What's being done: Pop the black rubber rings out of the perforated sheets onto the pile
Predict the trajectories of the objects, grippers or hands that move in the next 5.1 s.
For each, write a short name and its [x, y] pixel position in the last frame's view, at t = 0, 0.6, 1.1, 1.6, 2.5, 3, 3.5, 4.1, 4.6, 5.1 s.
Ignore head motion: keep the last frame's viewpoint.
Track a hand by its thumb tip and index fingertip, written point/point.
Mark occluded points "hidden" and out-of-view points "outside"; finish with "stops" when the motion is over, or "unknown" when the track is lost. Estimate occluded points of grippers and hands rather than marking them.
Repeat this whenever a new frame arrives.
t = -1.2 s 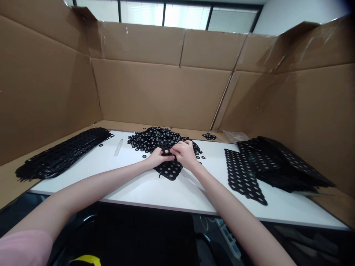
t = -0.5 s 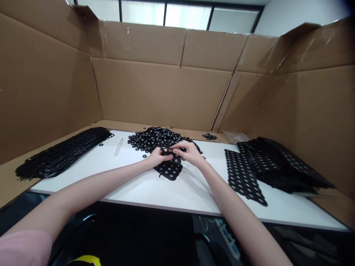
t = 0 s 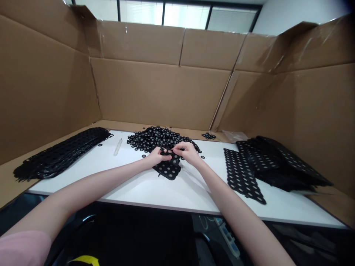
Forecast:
right hand: [173, 151]/[172, 152] [173, 149]/[172, 153] [173, 155]/[172, 149] [174, 152]/[172, 151] [174, 155]/[173, 152] [174, 151]/[172, 153] [173, 150]/[170, 152] [172, 149]/[171, 151] [189, 137]/[186, 141] [185, 137]/[181, 137]

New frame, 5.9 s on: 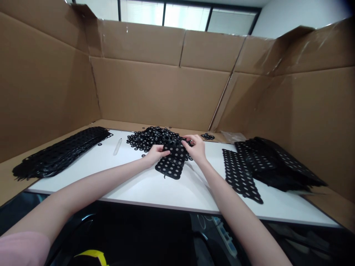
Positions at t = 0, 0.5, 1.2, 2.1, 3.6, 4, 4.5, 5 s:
black perforated rubber sheet: [172, 159] [171, 163] stops
left hand: [171, 153]/[170, 152] [172, 157]/[172, 155] [172, 156]/[169, 159] [172, 157]/[173, 156] [172, 168]/[168, 158] [173, 157]/[168, 154] stops
right hand: [183, 140]/[183, 138] [171, 149]/[168, 147] [167, 151]/[170, 155] [171, 148]/[170, 153] [185, 142]/[182, 142] [180, 143]/[177, 142] [174, 149]/[174, 144] [172, 150]/[171, 152]

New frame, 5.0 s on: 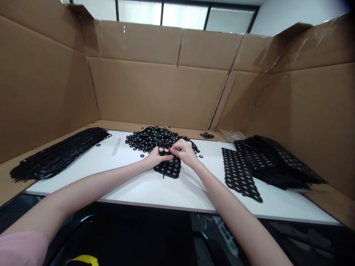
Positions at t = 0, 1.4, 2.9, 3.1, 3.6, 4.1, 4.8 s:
black perforated rubber sheet: [168, 165] [168, 164] [168, 162] [173, 159] [174, 164] stops
left hand: [174, 158]/[173, 158] [172, 158]/[167, 155] [171, 154]/[168, 148] [171, 156]/[170, 152] [173, 157]/[173, 154] [173, 157]/[165, 162] [172, 157]/[167, 161]
right hand: [171, 149]/[170, 152] [174, 149]/[174, 154] [176, 142]/[175, 141] [178, 141]/[178, 133] [169, 149]/[168, 145] [166, 150]/[169, 154] [170, 149]/[168, 151]

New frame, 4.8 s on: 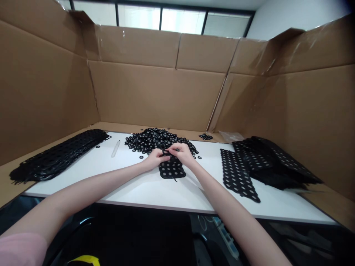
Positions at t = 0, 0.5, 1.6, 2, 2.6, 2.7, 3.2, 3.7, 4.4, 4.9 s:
black perforated rubber sheet: [171, 166] [171, 167] [166, 164] [165, 165] [164, 168] [164, 168] [163, 169] [163, 168] [164, 167] [164, 165]
left hand: [171, 158]/[166, 163] [172, 159]/[166, 163] [168, 154]/[168, 152] [171, 157]/[167, 157] [172, 160]/[172, 158] [172, 160]/[173, 157] [171, 160]/[172, 158] [171, 159]/[171, 158] [171, 159]/[170, 156] [171, 158]/[170, 152]
right hand: [169, 150]/[166, 152] [168, 150]/[169, 153] [171, 149]/[169, 144] [167, 153]/[166, 146] [169, 148]/[173, 158] [169, 148]/[172, 156] [169, 151]/[173, 158] [170, 150]/[172, 157] [189, 137]/[183, 139] [172, 144]/[170, 138]

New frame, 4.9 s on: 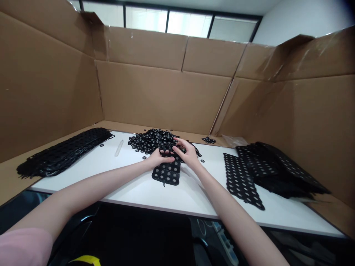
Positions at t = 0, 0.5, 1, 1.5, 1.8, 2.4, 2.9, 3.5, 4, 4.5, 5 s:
left hand: [175, 160]/[174, 154] [174, 159]/[173, 160] [176, 160]/[165, 164] [175, 160]/[167, 164] [175, 159]/[167, 163] [174, 161]/[169, 165] [176, 164]/[178, 162] [172, 159]/[169, 153] stops
right hand: [176, 146]/[174, 139] [175, 147]/[175, 144] [169, 153]/[167, 156] [171, 153]/[169, 155] [172, 152]/[167, 153] [171, 152]/[169, 155] [193, 139]/[188, 142] [177, 152]/[177, 147] [171, 155]/[171, 149] [170, 158]/[170, 153] [173, 151]/[169, 153]

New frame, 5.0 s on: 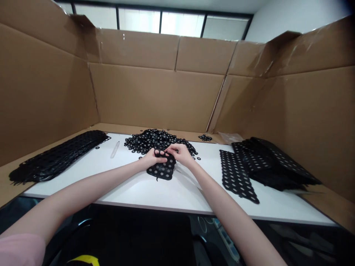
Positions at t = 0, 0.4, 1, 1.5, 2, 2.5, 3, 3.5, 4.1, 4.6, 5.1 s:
black rubber ring: hidden hidden hidden hidden hidden hidden hidden hidden hidden [169, 145] [178, 140]
right hand: [169, 150]/[165, 152] [170, 152]/[166, 150] [167, 156]/[165, 150] [169, 153]/[163, 150] [169, 151]/[163, 150] [168, 153]/[163, 149] [169, 151]/[162, 150] [168, 150]/[163, 151] [168, 148]/[165, 149] [170, 144]/[168, 146] [181, 139]/[178, 141]

